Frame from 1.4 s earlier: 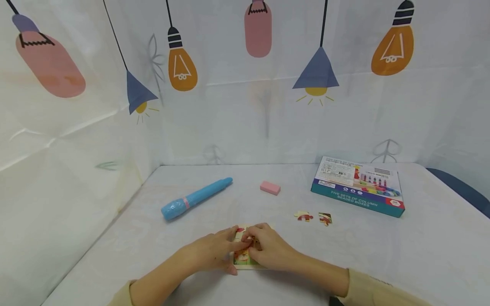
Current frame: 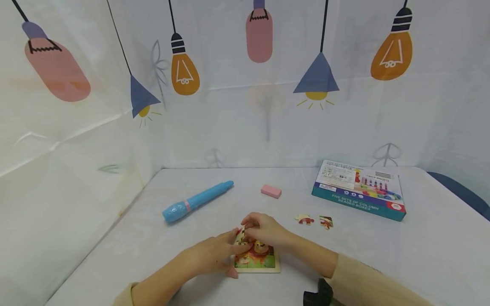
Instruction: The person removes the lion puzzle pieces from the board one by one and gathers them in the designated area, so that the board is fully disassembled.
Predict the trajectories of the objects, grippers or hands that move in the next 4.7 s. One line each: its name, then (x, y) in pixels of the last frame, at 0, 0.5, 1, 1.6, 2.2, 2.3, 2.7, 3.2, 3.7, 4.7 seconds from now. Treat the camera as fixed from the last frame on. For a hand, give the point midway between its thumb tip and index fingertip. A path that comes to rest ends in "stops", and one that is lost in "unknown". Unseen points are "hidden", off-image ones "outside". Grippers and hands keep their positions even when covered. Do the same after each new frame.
cream puzzle piece with red corner: (243, 234) (242, 235) (242, 234) (243, 234) (243, 234) (242, 234) (240, 234) (245, 226) (261, 218) (282, 211)
right hand: (243, 232) (242, 235) (243, 237) (246, 233) (244, 235) (244, 236) (242, 234) (247, 228) (263, 222) (284, 213)

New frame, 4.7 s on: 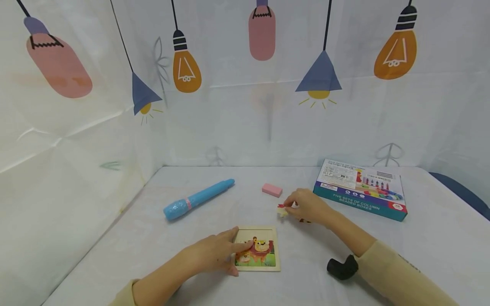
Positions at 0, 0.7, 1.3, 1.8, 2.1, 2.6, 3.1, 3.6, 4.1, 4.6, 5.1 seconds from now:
right hand: (285, 212) (288, 216) (288, 216) (288, 215) (286, 213) (296, 197) (293, 198) (278, 217) (265, 243) (267, 257) (267, 257)

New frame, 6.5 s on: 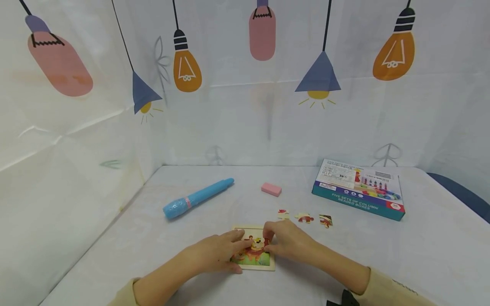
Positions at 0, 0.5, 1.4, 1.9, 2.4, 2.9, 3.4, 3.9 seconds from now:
yellow and brown puzzle edge piece: (261, 243) (262, 243) (262, 240) (267, 236) (280, 232) (292, 235) (304, 238) (310, 238)
right hand: (265, 248) (267, 245) (268, 243) (271, 238) (285, 232) (298, 233) (309, 235) (316, 235)

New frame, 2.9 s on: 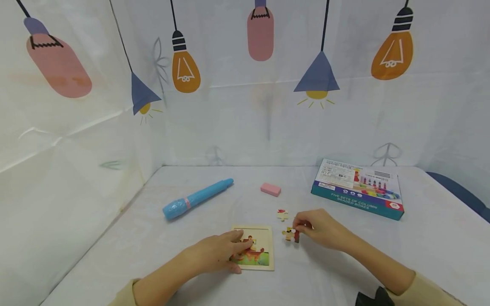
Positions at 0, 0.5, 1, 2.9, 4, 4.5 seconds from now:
yellow and brown puzzle edge piece: (291, 235) (303, 237) (309, 238) (328, 237) stops
right hand: (297, 233) (307, 234) (314, 235) (332, 234) (331, 217) (315, 214)

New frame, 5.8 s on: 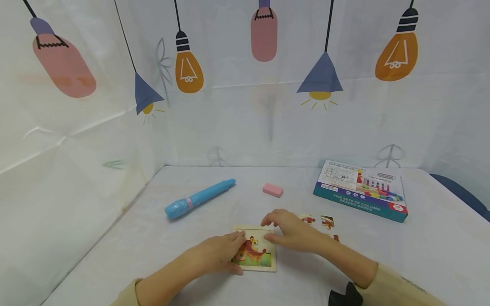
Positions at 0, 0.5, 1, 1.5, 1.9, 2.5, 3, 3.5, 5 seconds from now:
right hand: (264, 236) (253, 248) (252, 252) (252, 253) (252, 252) (252, 251) (253, 250) (255, 245) (258, 238)

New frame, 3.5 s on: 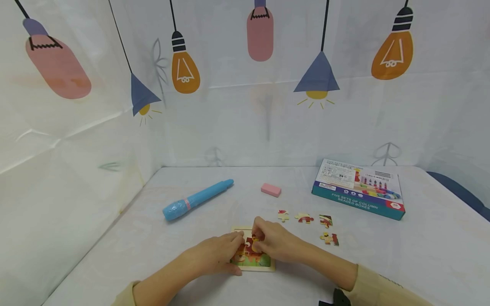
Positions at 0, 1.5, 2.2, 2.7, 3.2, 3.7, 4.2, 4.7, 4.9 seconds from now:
red-brown lion mane puzzle piece: (252, 245) (254, 241) (262, 231) (281, 232) (294, 229) (303, 232) stops
right hand: (253, 245) (256, 238) (264, 230) (283, 233) (297, 232) (306, 233) stops

